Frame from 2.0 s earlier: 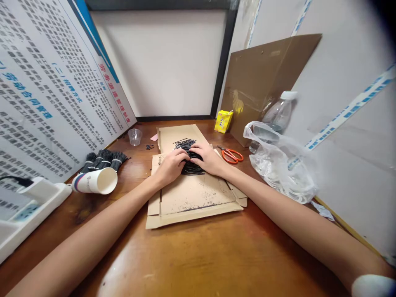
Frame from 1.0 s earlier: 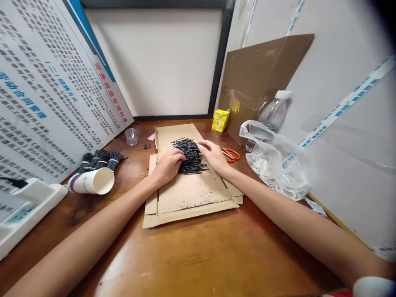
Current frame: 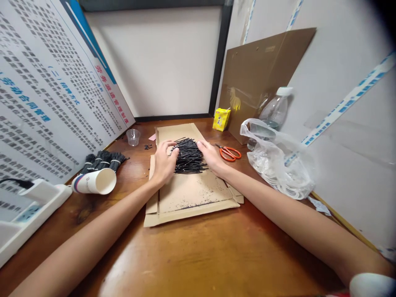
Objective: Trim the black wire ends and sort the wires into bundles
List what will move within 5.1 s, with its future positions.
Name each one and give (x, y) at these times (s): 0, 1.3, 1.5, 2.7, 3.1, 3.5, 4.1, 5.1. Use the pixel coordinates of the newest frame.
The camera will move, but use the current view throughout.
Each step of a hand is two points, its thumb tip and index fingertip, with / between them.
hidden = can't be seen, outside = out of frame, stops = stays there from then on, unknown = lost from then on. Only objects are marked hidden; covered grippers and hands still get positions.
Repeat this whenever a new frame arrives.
left hand: (177, 149)/(178, 146) (180, 151)/(183, 149) (178, 154)/(183, 155) (189, 160)/(190, 163) (186, 160)/(190, 161) stops
right hand: (197, 142)/(193, 143) (201, 157)/(201, 159) (202, 152)/(201, 153) (205, 152)/(203, 154) (206, 160)/(202, 161) (200, 154)/(199, 154) (201, 150)/(196, 152) (192, 144)/(190, 144)

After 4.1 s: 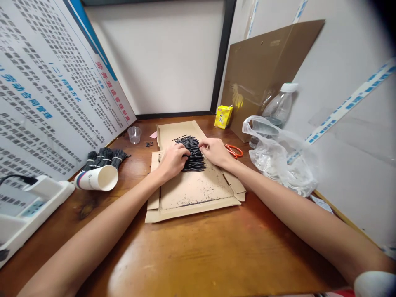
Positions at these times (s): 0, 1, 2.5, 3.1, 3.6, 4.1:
right hand: (202, 147)/(197, 149) (193, 141)/(190, 141) (193, 152)/(193, 140) (196, 146)/(195, 134) (291, 153)/(283, 156) unknown

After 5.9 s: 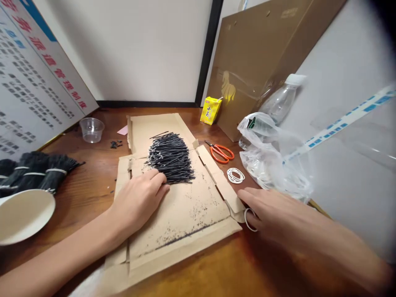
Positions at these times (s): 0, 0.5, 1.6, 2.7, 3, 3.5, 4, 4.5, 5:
single white rubber band: (251, 219) (253, 191) (240, 186) stops
short black wire: hidden (179, 186) (192, 225) stops
short black wire: hidden hidden (183, 199) (189, 221) stops
left hand: (166, 184)/(163, 188) (164, 184)/(161, 190) (171, 209)/(172, 208) (171, 205)/(174, 214) (166, 195)/(166, 190) (174, 208)/(175, 220) (165, 197)/(169, 198) (161, 188)/(163, 195) (162, 189)/(163, 194)
right hand: (256, 211)/(257, 216) (257, 184)/(261, 189) (195, 195)/(197, 204) (191, 181)/(191, 187) (193, 185)/(193, 192) (189, 181)/(187, 187) (187, 188)/(190, 191) (189, 192)/(191, 194) (193, 194)/(195, 201)

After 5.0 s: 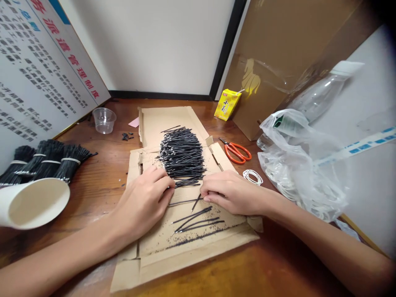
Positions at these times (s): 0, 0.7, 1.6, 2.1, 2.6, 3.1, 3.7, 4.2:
left hand: (173, 186)/(174, 191) (173, 187)/(175, 191) (177, 192)/(176, 199) (177, 198)/(179, 209) (172, 187)/(174, 191) (172, 186)/(173, 189) (176, 190)/(176, 196) (176, 190)/(176, 195)
right hand: (205, 194)/(207, 201) (203, 189)/(202, 193) (201, 183)/(199, 187) (197, 182)/(196, 186) (206, 189)/(207, 196) (207, 185)/(208, 191) (207, 192)/(210, 198) (213, 195)/(216, 203)

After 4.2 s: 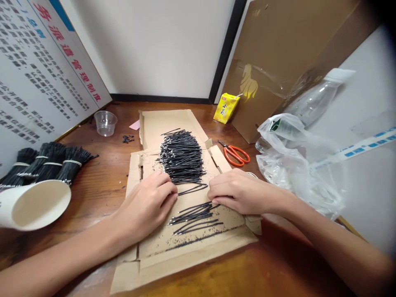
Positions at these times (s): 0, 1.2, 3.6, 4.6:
left hand: (176, 191)/(176, 197) (183, 205)/(184, 216) (172, 185)/(172, 191) (171, 186)/(172, 193)
right hand: (213, 196)/(215, 205) (208, 182)/(205, 186) unknown

